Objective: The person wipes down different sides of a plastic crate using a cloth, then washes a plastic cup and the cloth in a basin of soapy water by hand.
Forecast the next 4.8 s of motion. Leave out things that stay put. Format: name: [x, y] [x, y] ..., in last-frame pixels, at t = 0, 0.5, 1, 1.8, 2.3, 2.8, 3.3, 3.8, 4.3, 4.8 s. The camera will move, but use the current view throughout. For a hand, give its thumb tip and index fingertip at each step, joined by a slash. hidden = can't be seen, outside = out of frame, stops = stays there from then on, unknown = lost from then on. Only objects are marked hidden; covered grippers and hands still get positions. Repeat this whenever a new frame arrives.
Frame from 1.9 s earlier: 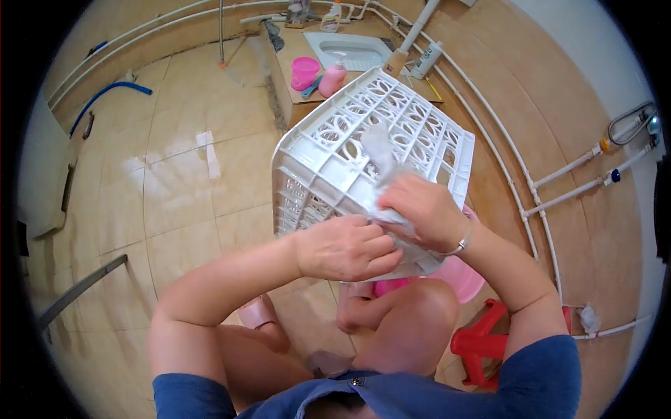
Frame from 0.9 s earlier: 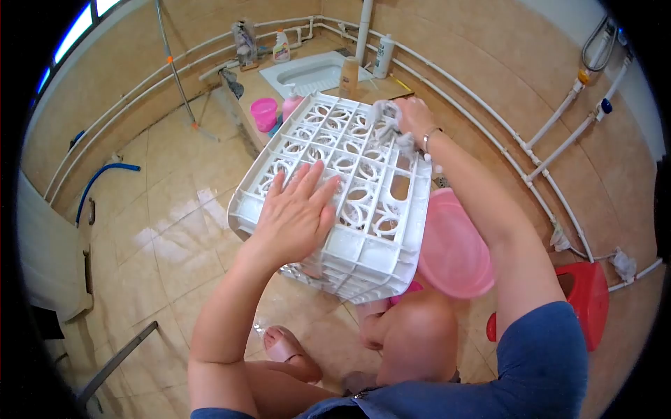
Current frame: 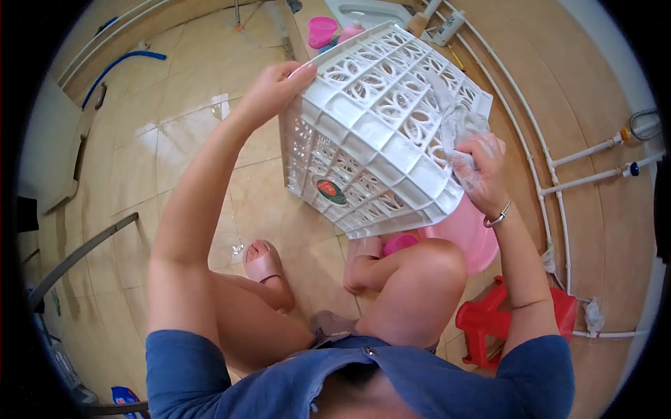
white plastic lattice crate: [380, 131] [377, 127] [347, 105] [323, 122] [305, 154] [297, 147] [281, 149] stops
light grey cleaning cloth: [459, 136] [452, 126] [450, 86] hidden hidden [442, 163] [339, 105] [286, 120] [271, 113] [245, 129]
left hand: [310, 70]/[304, 79] [289, 127]/[296, 131] [284, 48]/[289, 65] [336, 32]/[324, 45] [329, 83]/[331, 79] [353, 131]/[363, 126] [323, 115]/[323, 112] [266, 93]/[272, 98] [233, 137]/[237, 126] [231, 170]/[232, 160]
right hand: [450, 160]/[460, 150] [447, 162]/[451, 148] [441, 102]/[449, 91] [427, 144]/[432, 136] [403, 168]/[406, 164] [445, 159]/[444, 149] [344, 78]/[336, 76] [282, 102]/[277, 95] [242, 124]/[235, 112] [244, 162]/[243, 149]

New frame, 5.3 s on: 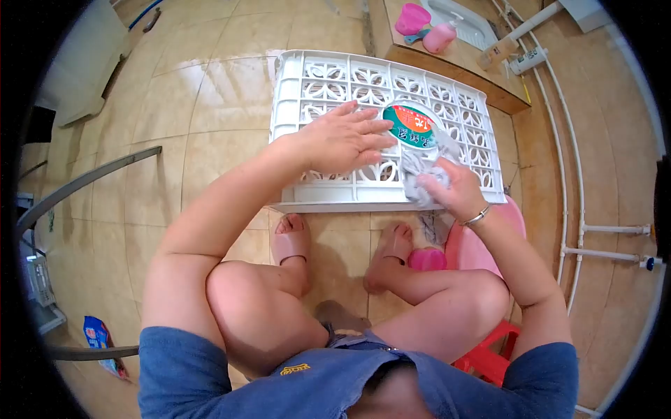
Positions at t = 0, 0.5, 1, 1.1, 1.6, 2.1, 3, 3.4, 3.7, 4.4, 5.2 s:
white plastic lattice crate: [383, 131] [381, 133] [384, 140] [383, 142] [391, 142] [392, 140] [383, 139] stops
light grey cleaning cloth: [425, 173] [420, 177] [366, 153] [417, 153] [456, 136] [492, 192] [448, 231] [437, 225] [399, 231] [475, 259] [458, 243]
bright pink plastic cup: [428, 260] [428, 260] [428, 260] [428, 260] [428, 260] [428, 260] [428, 260] [428, 260] [422, 272] [439, 312] [457, 267]
left hand: [378, 156]/[391, 140] [319, 112]/[331, 95] [313, 110]/[324, 91] [312, 110]/[325, 92] [391, 170]/[395, 134] [384, 185]/[418, 173] [441, 216]/[443, 220] [443, 223]/[447, 219] [411, 217]/[416, 217] [487, 267]/[489, 259] [437, 276]/[437, 274]
right hand: [421, 183]/[430, 173] [421, 196]/[419, 181] [378, 151]/[388, 143] [433, 151]/[439, 146] [463, 137]/[465, 138] [537, 215]/[529, 212] [464, 242]/[469, 235] [456, 236]/[462, 233] [424, 275]/[435, 262] [450, 315]/[451, 304] [460, 262]/[462, 260]

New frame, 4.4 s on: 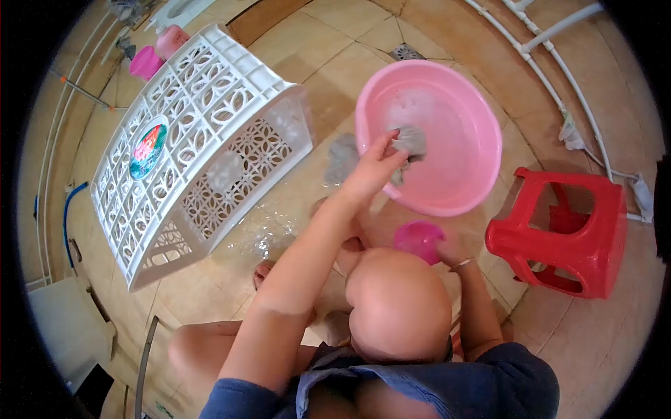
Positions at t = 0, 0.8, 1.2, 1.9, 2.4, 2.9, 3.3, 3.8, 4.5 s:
light grey cleaning cloth: [408, 147] [390, 144] [390, 144] [408, 155] [423, 165] [405, 164] hidden hidden [390, 193]
bright pink plastic cup: [419, 242] [418, 166] [409, 120] [381, 141] [385, 153] [392, 161] [391, 174] [389, 160] [384, 155]
left hand: [398, 152]/[400, 139] [382, 205]/[382, 202] [392, 187]/[399, 170] [363, 143]/[356, 130] [375, 165]/[360, 144] [388, 167]/[377, 158] [396, 159]/[375, 154] [382, 140]/[377, 144] [384, 138]/[369, 139]
right hand: [432, 238]/[425, 223] [412, 160]/[415, 155] [417, 144]/[405, 124] [415, 133]/[414, 125] [423, 161]/[415, 166] [386, 174]/[387, 169] [380, 177]/[380, 165] [374, 157]/[372, 148] [384, 173]/[377, 174]

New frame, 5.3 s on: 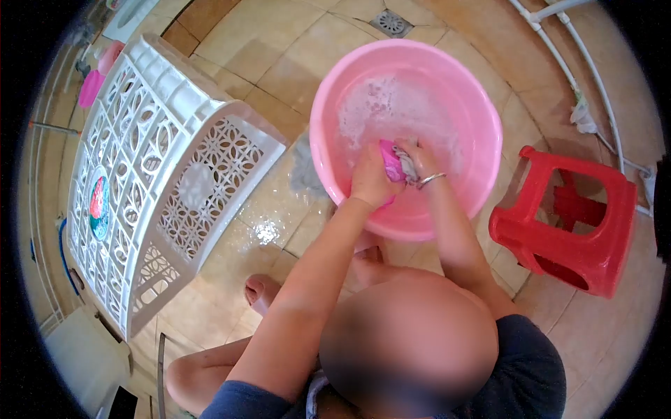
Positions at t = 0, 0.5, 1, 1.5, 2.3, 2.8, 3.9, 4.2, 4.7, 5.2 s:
light grey cleaning cloth: [406, 166] [409, 177] [395, 177] [422, 167] [403, 197] [387, 221] [422, 177] [421, 182] [424, 184] [426, 186]
bright pink plastic cup: [389, 164] [386, 166] [372, 156] [389, 171] [391, 177] [395, 179] [387, 159] [391, 168] [400, 178] [385, 147]
left hand: [400, 182]/[378, 139] [390, 170]/[363, 146] [385, 176]/[383, 161] [382, 195]/[384, 194] [385, 164]/[372, 156] [390, 148]/[386, 135] [381, 139]/[354, 134] [373, 137]/[365, 143] [394, 147]/[389, 149] [387, 147]/[360, 124]
right hand: [399, 137]/[398, 146] [400, 155]/[407, 154] [390, 156]/[395, 155] [416, 150]/[413, 151] [377, 175]/[374, 176] [374, 199]/[364, 169] [421, 160]/[423, 153] [412, 160]/[406, 153] [393, 166]/[373, 157] [406, 191]/[407, 173]

